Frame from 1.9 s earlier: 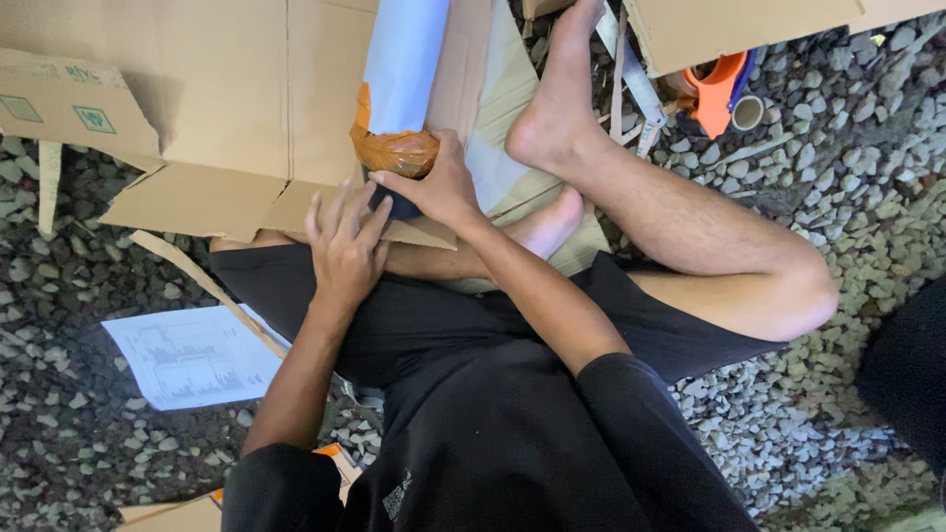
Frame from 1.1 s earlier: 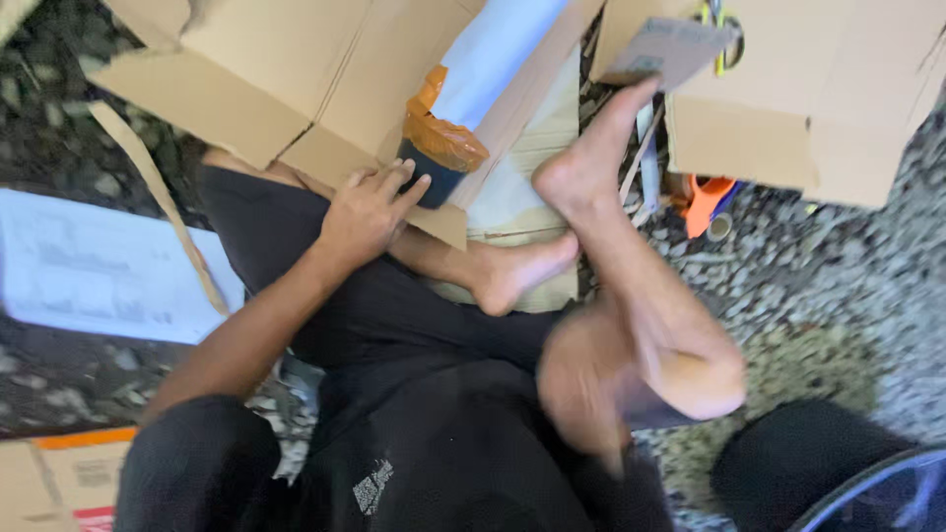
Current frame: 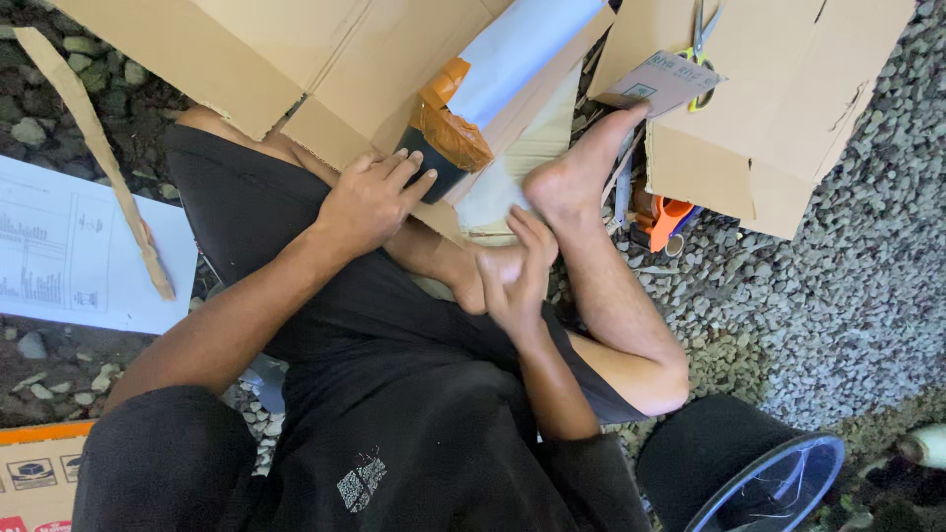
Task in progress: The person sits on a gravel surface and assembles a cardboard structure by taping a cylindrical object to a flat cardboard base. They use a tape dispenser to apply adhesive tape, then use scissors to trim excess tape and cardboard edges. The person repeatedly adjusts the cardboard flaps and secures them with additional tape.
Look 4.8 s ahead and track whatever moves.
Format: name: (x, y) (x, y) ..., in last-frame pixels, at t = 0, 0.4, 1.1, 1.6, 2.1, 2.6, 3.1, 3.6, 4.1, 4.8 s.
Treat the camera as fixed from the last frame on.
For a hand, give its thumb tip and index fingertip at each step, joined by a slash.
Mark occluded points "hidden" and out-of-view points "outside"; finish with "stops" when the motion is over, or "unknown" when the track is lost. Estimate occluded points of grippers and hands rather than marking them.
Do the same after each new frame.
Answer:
black pot with white paper sleeve and brown tape: (470, 106) (474, 118) (471, 101) outside (492, 13) (496, 15) (491, 25) stops
orange and blue tape dispenser: (670, 222) (670, 222) (670, 222) (670, 222) (670, 222) (670, 222) (670, 222) (668, 227) (721, 305) (517, 283)
left hand: (410, 200)/(429, 170) (411, 204)/(430, 176) (404, 184)/(442, 161) (459, 107)/(486, 71) (430, 200)/(438, 152) (453, 161)/(451, 122) (461, 290)/(454, 282) (451, 264)/(445, 257) (456, 266)/(464, 249) (481, 309)/(482, 280)
right hand: (482, 257)/(518, 221) (474, 186)/(513, 160) (434, 138)/(481, 117) (473, 37)/(510, 7) (470, 44)/(523, 7) (472, 41)/outside (526, 212)/(526, 234) (618, 226)/(638, 221) (715, 300)/(712, 291) (544, 287)/(504, 254)

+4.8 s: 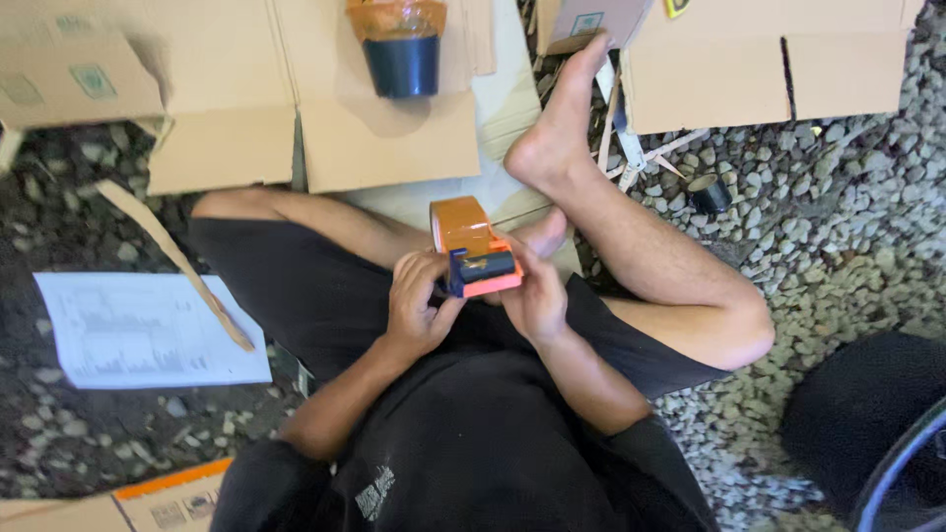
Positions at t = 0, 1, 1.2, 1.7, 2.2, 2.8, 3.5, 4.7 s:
orange and blue tape dispenser: (473, 251) (479, 276) (499, 299) (516, 321) (501, 310) (475, 264) (454, 311) (490, 268)
left hand: (469, 290)/(455, 260) (435, 318)/(464, 288) (419, 334)/(438, 285) (468, 369)/(462, 346) (474, 345)/(493, 320) (458, 271)/(452, 251) (452, 340)/(452, 327) (344, 234)/(333, 233)
right hand: (532, 251)/(492, 230) (496, 293)/(524, 257) (513, 303)/(539, 278) (516, 277)/(549, 238) (513, 318)/(542, 283) (493, 296)/(536, 245) (495, 320)/(522, 292) (506, 297)/(530, 238)

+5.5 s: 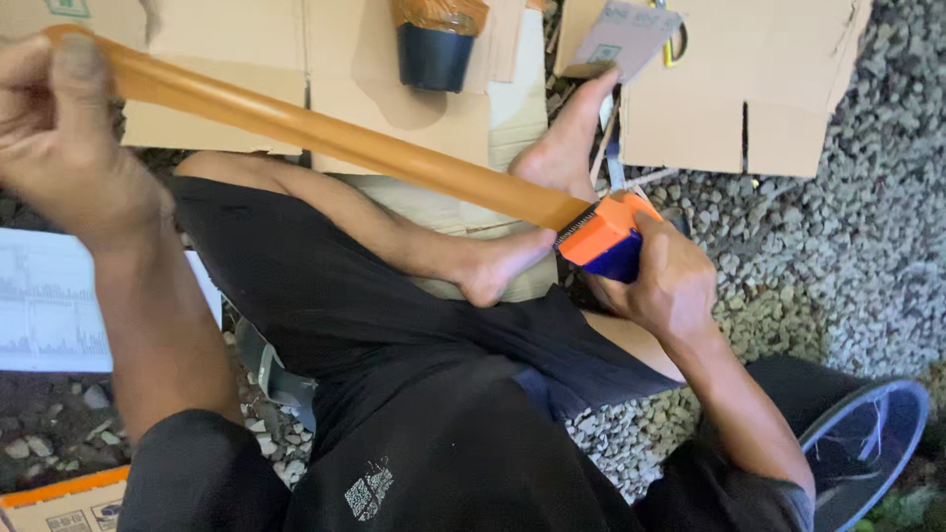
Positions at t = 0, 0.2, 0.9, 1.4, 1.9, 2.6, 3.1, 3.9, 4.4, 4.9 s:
orange and blue tape dispenser: (612, 236) (605, 230) (654, 154) (662, 158) stops
strip of brown packing tape: (325, 136) (316, 129) (547, 325) (551, 322) (555, 299) (373, 86) (443, 49) (415, 35) (416, 40) (423, 57)
left hand: (105, 49)/(105, 67) (137, 63)/(125, 62) (456, 376)/(492, 390) (475, 321)/(509, 299) (436, 317)/(494, 226) outside (338, 18)/(321, 3) (358, 27)/(345, 8) (359, 25)/(350, 9) (357, 20)/outside
right hand: (583, 256)/(635, 211) (583, 254)/(635, 211) (621, 156)/(678, 159) (645, 145)/(699, 149) (436, 306)/(436, 183) (530, 215)/(531, 207) (538, 59)/(566, 51) (457, 9)/(481, 11) (454, 25)/(474, 25) (480, 70)/(500, 77)

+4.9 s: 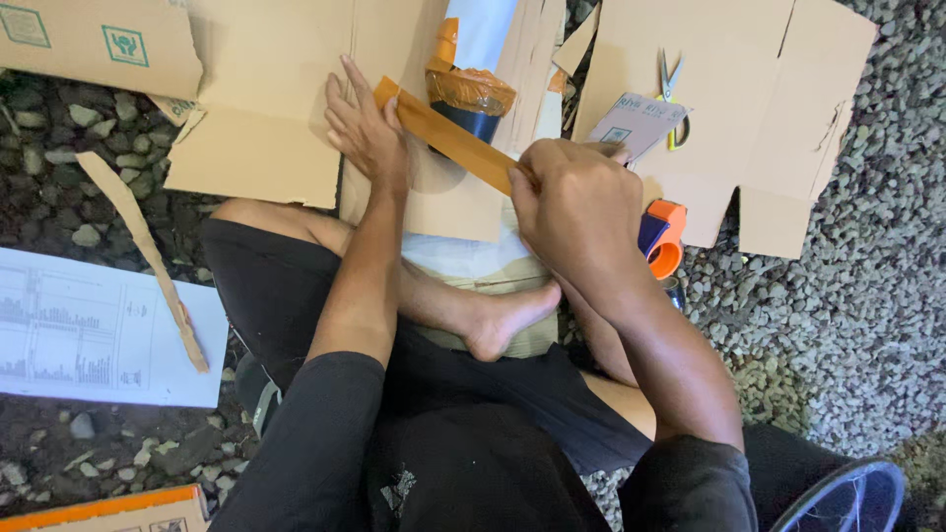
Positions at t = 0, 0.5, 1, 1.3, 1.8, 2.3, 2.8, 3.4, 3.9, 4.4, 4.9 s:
strip of brown packing tape: (455, 142) (489, 141) (488, 135) (485, 136) (476, 134) (455, 133) (449, 133) stops
left hand: (392, 94)/(342, 53) (394, 98)/(395, 91) (392, 102)/(393, 91) (403, 123)/(384, 88) (404, 128)/(393, 93) (405, 131)/(395, 101) stops
right hand: (515, 174)/(533, 181) (571, 162)/(592, 165) (579, 151)/(606, 158) (576, 148)/(601, 154) (563, 147)/(588, 152) (520, 137)/(546, 143) (490, 124)/(516, 131) (490, 125)/(512, 129) (486, 129)/(528, 127) (498, 166)/(522, 121) (468, 172)/(476, 148)

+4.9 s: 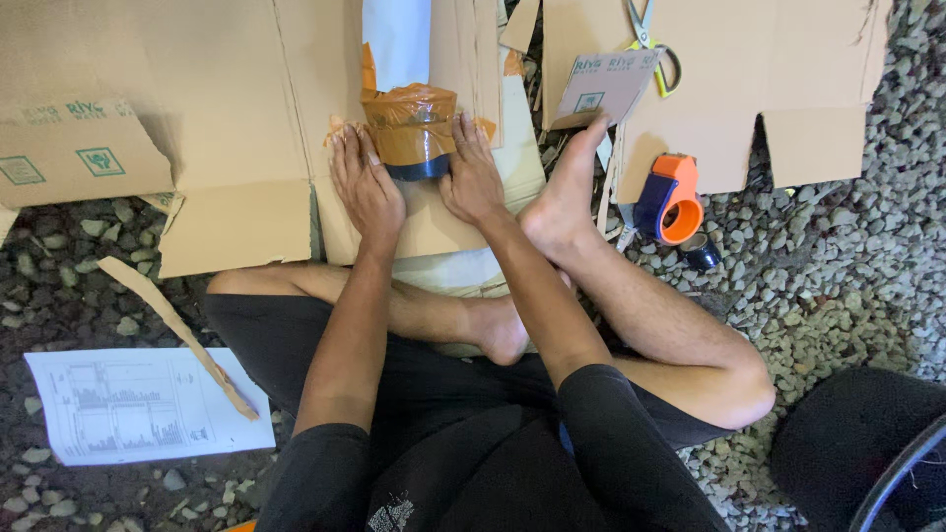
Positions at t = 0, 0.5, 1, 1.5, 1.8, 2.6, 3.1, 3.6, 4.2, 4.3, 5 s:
left hand: (372, 154)/(360, 123) (373, 153)/(365, 121) (365, 149)/(368, 122) (375, 151)/(365, 124) (393, 147)/(363, 120) (397, 151)/(365, 124) (398, 147)/(363, 119) (395, 148)/(361, 114) (371, 153)/(348, 121) (362, 152)/(338, 125) (469, 284)/(481, 273)
right hand: (444, 172)/(447, 145) (439, 169)/(447, 118) (451, 160)/(449, 93) (455, 154)/(440, 102) (430, 150)/(465, 106) (444, 136)/(443, 103) (448, 148)/(443, 95) (444, 157)/(445, 103) (449, 170)/(456, 127) (502, 183)/(475, 175) (648, 181)/(680, 185)

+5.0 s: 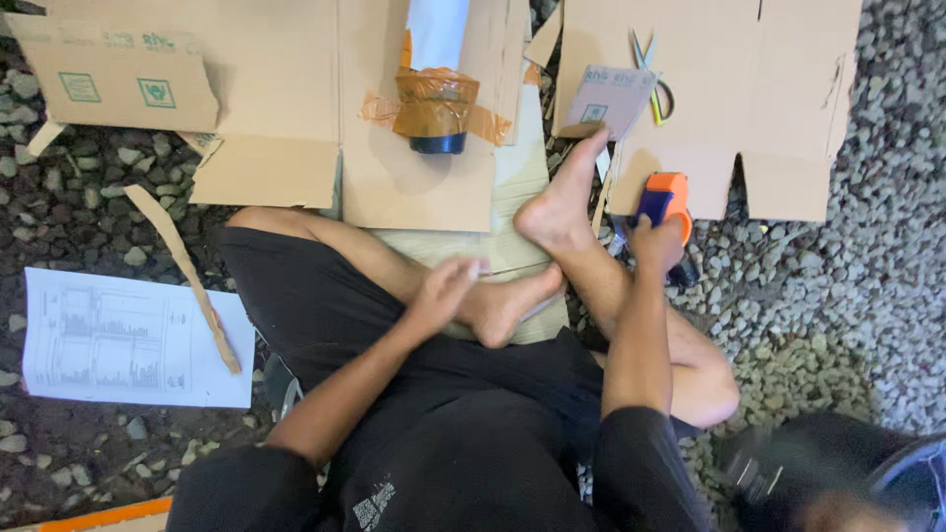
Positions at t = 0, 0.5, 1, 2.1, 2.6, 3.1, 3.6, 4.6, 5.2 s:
orange and blue tape dispenser: (664, 208) (585, 270) (511, 311) (389, 75) (381, 68) (382, 61) (370, 74) (391, 66) (539, 112)
left hand: (471, 269)/(482, 263) (467, 267)/(479, 234) (463, 316)/(470, 294) (357, 67)/(351, 64) (362, 67)/(323, 49) (390, 105)/(376, 49) (406, 99)/(390, 54) (403, 110)/(384, 66) (401, 113)/(384, 73)
right hand: (640, 206)/(668, 213) (562, 310)/(599, 269) (515, 354)/(543, 312) (419, 117)/(435, 64) (408, 105)/(420, 53) (414, 101)/(423, 47) (399, 99)/(400, 65) (436, 130)/(447, 60) (557, 149)/(568, 95)

